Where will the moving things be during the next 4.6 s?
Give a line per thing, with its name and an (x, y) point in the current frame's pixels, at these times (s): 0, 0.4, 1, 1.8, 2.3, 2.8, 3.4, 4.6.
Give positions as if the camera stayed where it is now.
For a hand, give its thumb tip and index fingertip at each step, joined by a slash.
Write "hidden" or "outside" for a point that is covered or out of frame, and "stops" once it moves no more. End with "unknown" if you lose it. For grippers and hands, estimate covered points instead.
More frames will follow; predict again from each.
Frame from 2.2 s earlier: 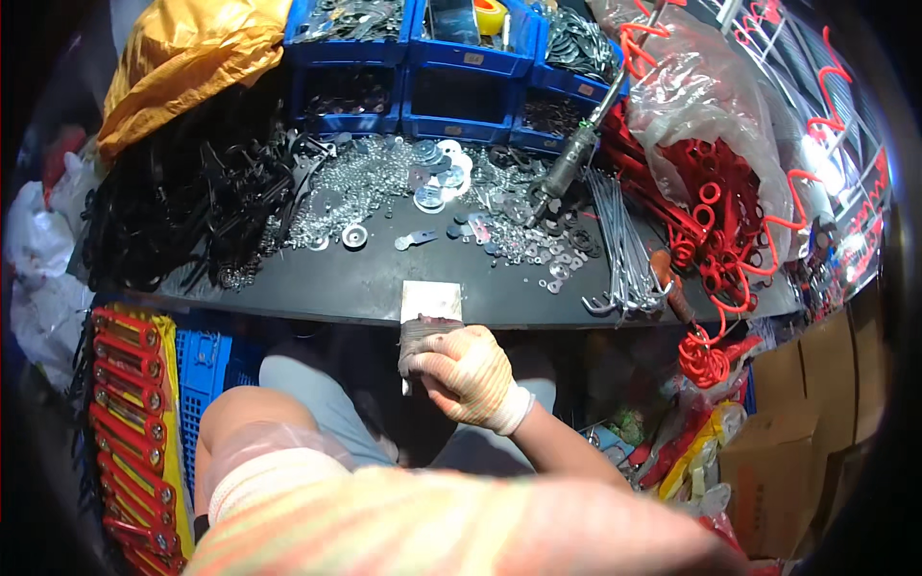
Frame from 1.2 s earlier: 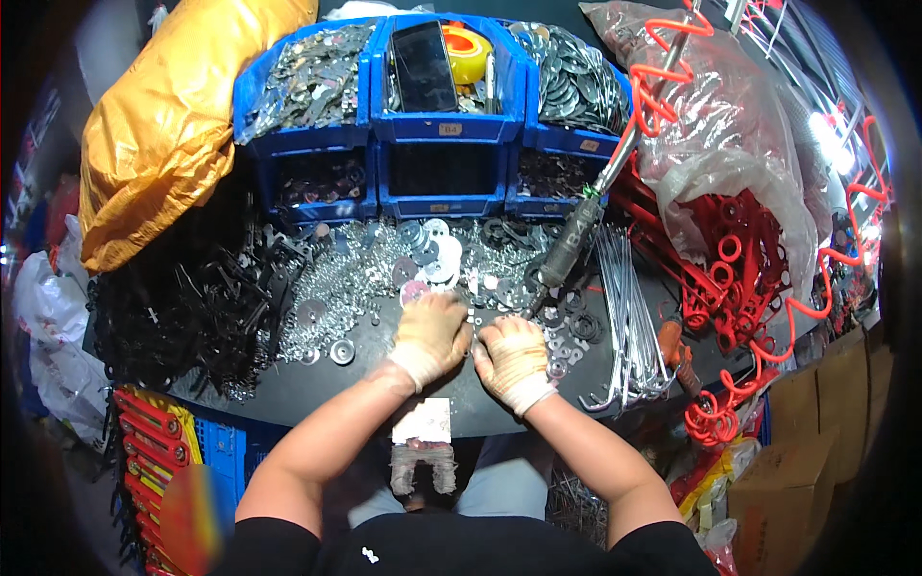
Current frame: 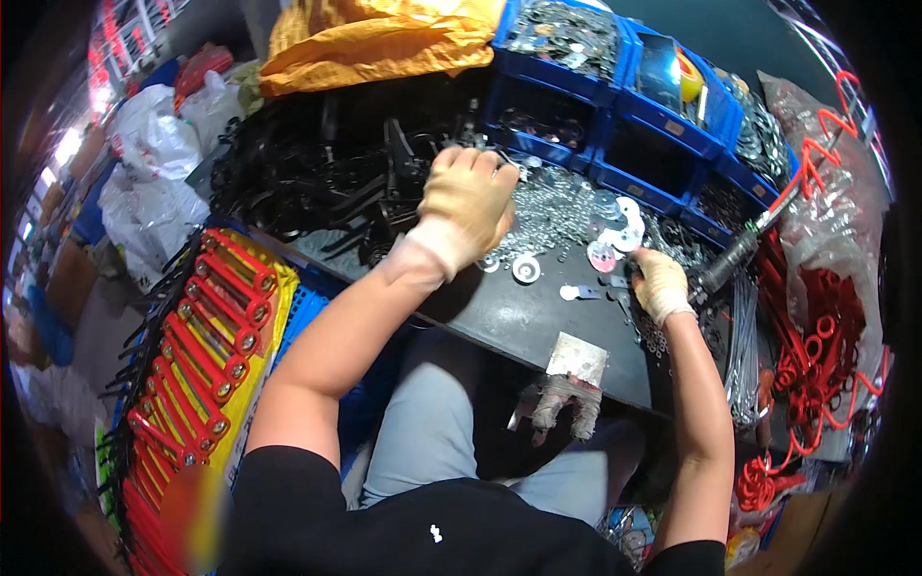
black caulking gun handle: hidden (475, 226) (592, 273) (536, 272) (580, 304) (550, 319) (499, 362) (547, 252)
hooked metal rod: hidden hidden hidden hidden hidden hidden (726, 442) (619, 334)
flat metal release lever: hidden hidden hidden (601, 286) (595, 361) (567, 334) (535, 313) (592, 261)
left hand: (504, 204)/(503, 177) (499, 197)/(504, 173) (590, 302)/(594, 280) (548, 299)/(546, 290) (578, 329)/(581, 321) (566, 364)/(564, 319) (541, 343)/(532, 291) (460, 418)/(468, 386)
right hand: (638, 279)/(637, 261) (623, 288)/(625, 273) (605, 306)/(608, 298) (617, 287)/(602, 291) (600, 365)/(604, 358) (690, 336)/(706, 322) (725, 379)/(720, 358) (630, 371)/(621, 344)

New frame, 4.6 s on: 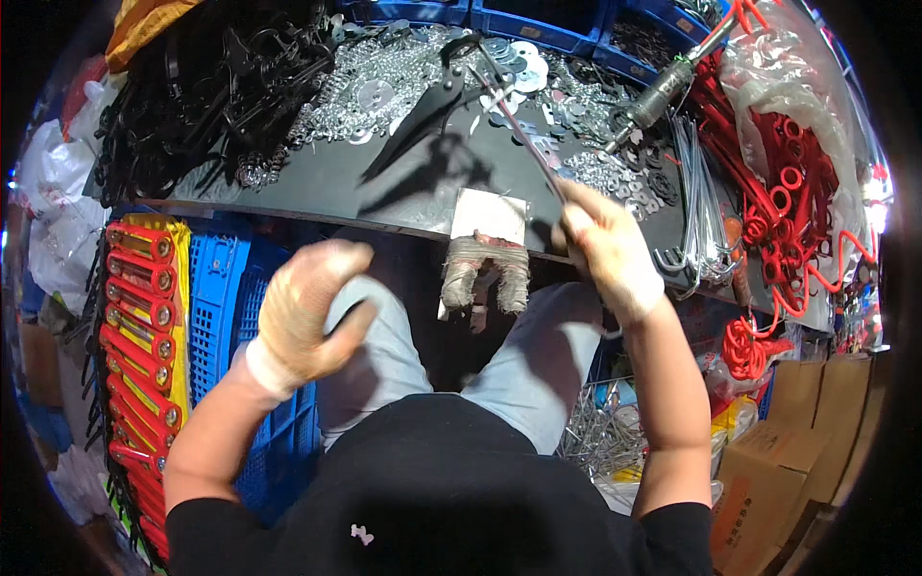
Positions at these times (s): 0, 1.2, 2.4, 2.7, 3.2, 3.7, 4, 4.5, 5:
black caulking gun handle: (436, 98) hidden (375, 225) (402, 325) (454, 326) (526, 336) (548, 346) (475, 381) (483, 293)
hooked metal rod: (555, 187) (599, 194) (500, 261) (526, 315) hidden hidden hidden hidden hidden
left hand: (371, 313)/(363, 270) (332, 446)/(323, 447) (408, 245)/(451, 201) (421, 378)/(494, 313) (423, 319)/(522, 279) (535, 317)/(558, 288) (559, 328)/(564, 282) (495, 351)/(506, 381) (469, 298)/(485, 303)
right hand: (571, 219)/(554, 191) (500, 413)/(502, 405) (534, 284)/(507, 242) (667, 167)/(667, 160) (640, 240)/(629, 222) (588, 314)/(587, 295) (579, 339)/(580, 321) (505, 421)/(492, 350) (442, 474)/(434, 438)

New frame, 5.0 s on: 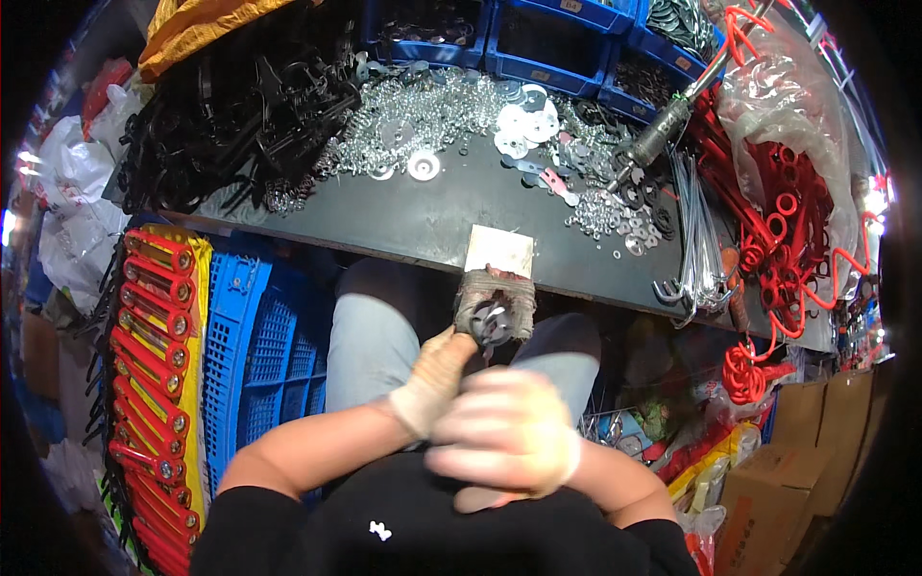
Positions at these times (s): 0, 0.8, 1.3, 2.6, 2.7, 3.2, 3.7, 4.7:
black caulking gun handle: (491, 327) (490, 347) (490, 347) (481, 359) (478, 358) (497, 350) (488, 411) (479, 394)
red caulking gun frame: hidden hidden hidden hidden hidden (735, 182) (659, 334) (666, 322)
black ring washer: hidden (670, 225) (677, 217) (494, 320) (490, 321) (502, 315) hidden hidden
left hand: (478, 331)/(493, 336) (470, 69)/(461, 57) (512, 351)/(545, 336) (507, 356)/(499, 307) (496, 352)/(498, 306) (512, 343)/(504, 280) (527, 346)/(521, 309) (516, 343)/(515, 288)
right hand: (450, 489)/(444, 455) (665, 223)/(671, 223) (671, 223)/(681, 219) (549, 380)/(540, 319) (663, 238)/(671, 210) (764, 206)/(748, 209) (519, 152)/(523, 130) (537, 301)/(561, 298)

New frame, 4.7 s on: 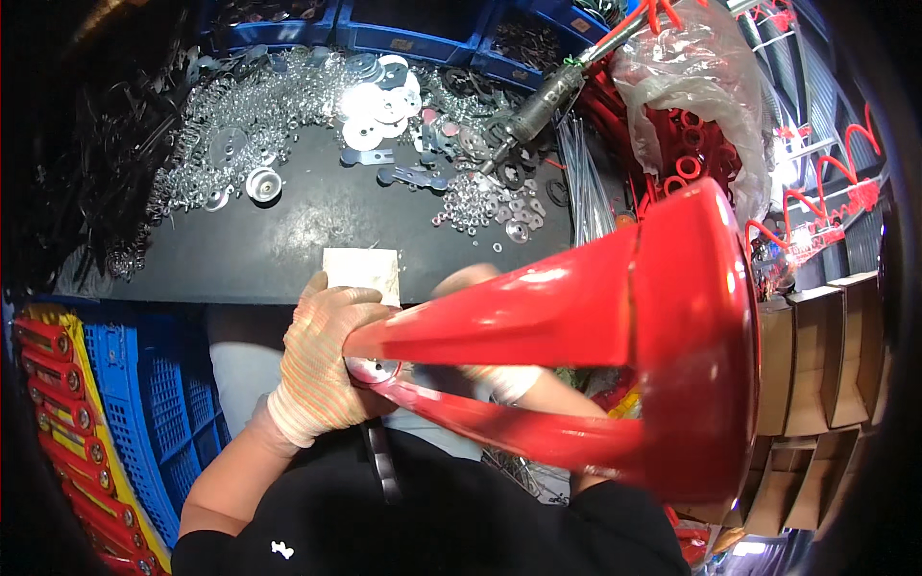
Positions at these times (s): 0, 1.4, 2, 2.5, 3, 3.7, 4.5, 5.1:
black caulking gun handle: (379, 449) (356, 436) (356, 436) (383, 447) (403, 462) (354, 431) (357, 462) (380, 459)
red caulking gun frame: (576, 360) (555, 355) (555, 355) (603, 368) (614, 361) (548, 358) (604, 353) (629, 364)
orange pneumatic screwdriver: hidden (563, 335) (585, 350) (585, 379) (618, 354) (565, 338) (538, 377) (586, 381)
left hand: (404, 376)/(390, 320) (295, 265)/(339, 265) (346, 320)/(339, 237) (403, 400)/(388, 379) (396, 391)/(379, 366) (321, 259)/(332, 242) (423, 410)/(394, 297) (442, 392)/(423, 314)
right hand: (418, 323)/(446, 307) (552, 356)/(529, 281) (554, 345)/(528, 288) (658, 308)/(618, 280) (782, 363)/(762, 350) (410, 249)/(394, 247) (444, 314)/(428, 321) (618, 295)/(574, 320)

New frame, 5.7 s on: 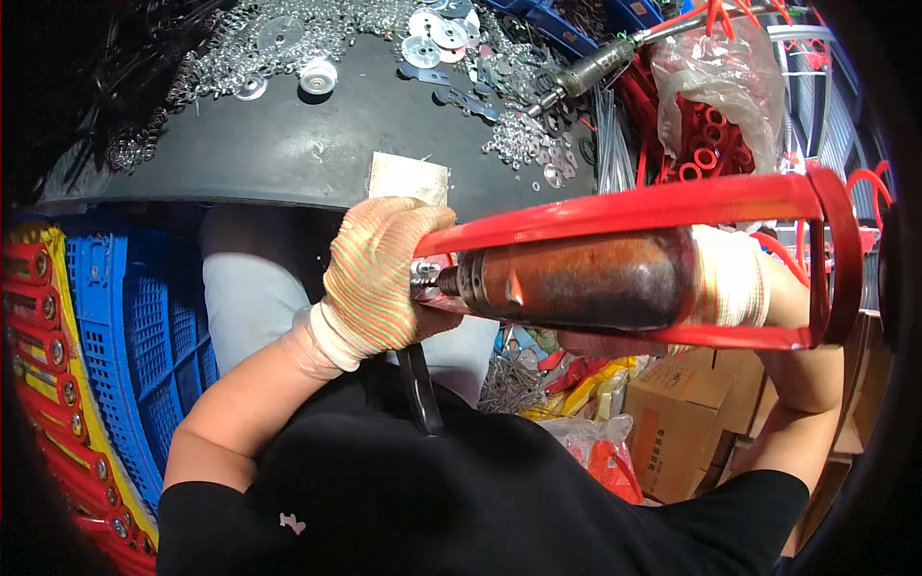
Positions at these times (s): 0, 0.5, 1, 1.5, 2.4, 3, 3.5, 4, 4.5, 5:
black caulking gun handle: (416, 377) (387, 390) (195, 423) (447, 255) (504, 323) hidden hidden hidden hidden hidden
red caulking gun frame: (641, 271) (615, 222) hidden (366, 35) (358, 16) (507, 278) (507, 288) (528, 307) hidden hidden
orange pneumatic screwdriver: (569, 278) (617, 217) (650, 206) stops
black pneumatic screwdriver: (595, 68) (595, 68) (595, 68) (595, 68) (595, 68) (657, 82) (722, 129) (762, 208) (638, 110) (674, 115)
hooked metal rod: hidden hidden (418, 329) (399, 123) (384, 142) hidden hidden hidden hidden hidden
round silver plunger disc: (318, 76) (318, 76) (318, 76) (294, 44) hidden (516, 277) (521, 283) hidden hidden hidden
left hand: (455, 293)/(451, 219) (442, 302)/(451, 235) (85, 398)/(72, 121) (328, 94)/(326, 83) unknown
right hand: (594, 364)/(556, 303) (640, 291)/(609, 219) (501, 356)/(485, 311) (507, 300)/(498, 301) (525, 303)/(521, 272) (598, 81)/(621, 73) (710, 163)/(656, 97) (753, 186)/(678, 122) (607, 144)/(645, 120) (592, 114)/(605, 87)

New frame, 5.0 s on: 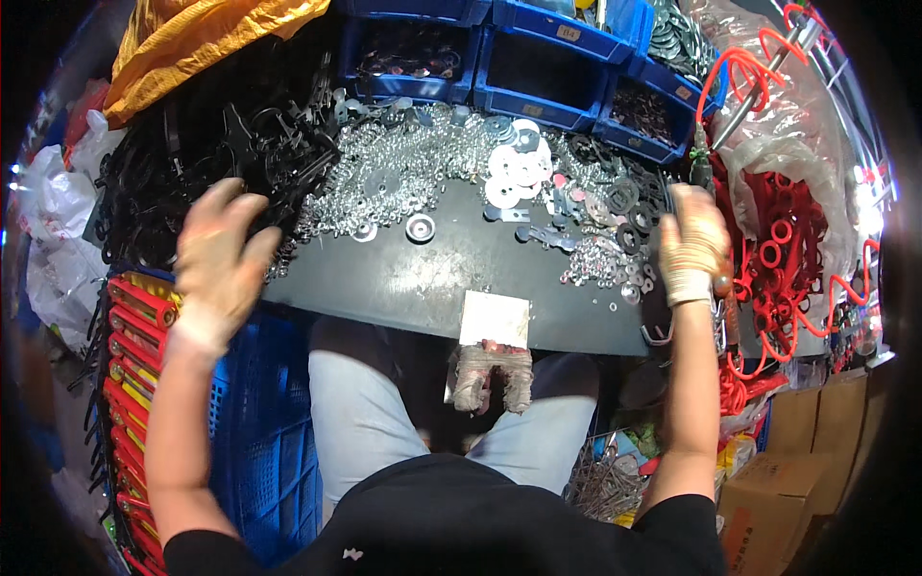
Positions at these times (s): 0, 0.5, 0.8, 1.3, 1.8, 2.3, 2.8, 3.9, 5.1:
black caulking gun handle: hidden hidden (186, 135) (443, 244) (452, 235) (466, 242) (490, 250) (471, 241) (500, 399)
hooked metal rod: hidden hidden hidden hidden hidden hidden hidden (593, 310) (560, 376)
flat metal release lever: hidden hidden hidden hidden (548, 226) (494, 330) (515, 322) (493, 268) hidden
left hand: (248, 240)/(240, 203) (297, 186)/(274, 170) (227, 132)/(201, 110) (463, 290)/(458, 263) (464, 272)/(457, 254) (475, 276)/(480, 257) (497, 284)/(506, 271) (501, 309)/(491, 233) (501, 388)/(547, 356)
right hand: (669, 221)/(675, 192) (549, 194)/(547, 196) (537, 207)/(524, 192) (479, 292)/(475, 274) (551, 239)/(553, 214) (499, 314)/(497, 238) (516, 294)/(515, 230) (644, 373)/(648, 342) (618, 242)/(611, 225)

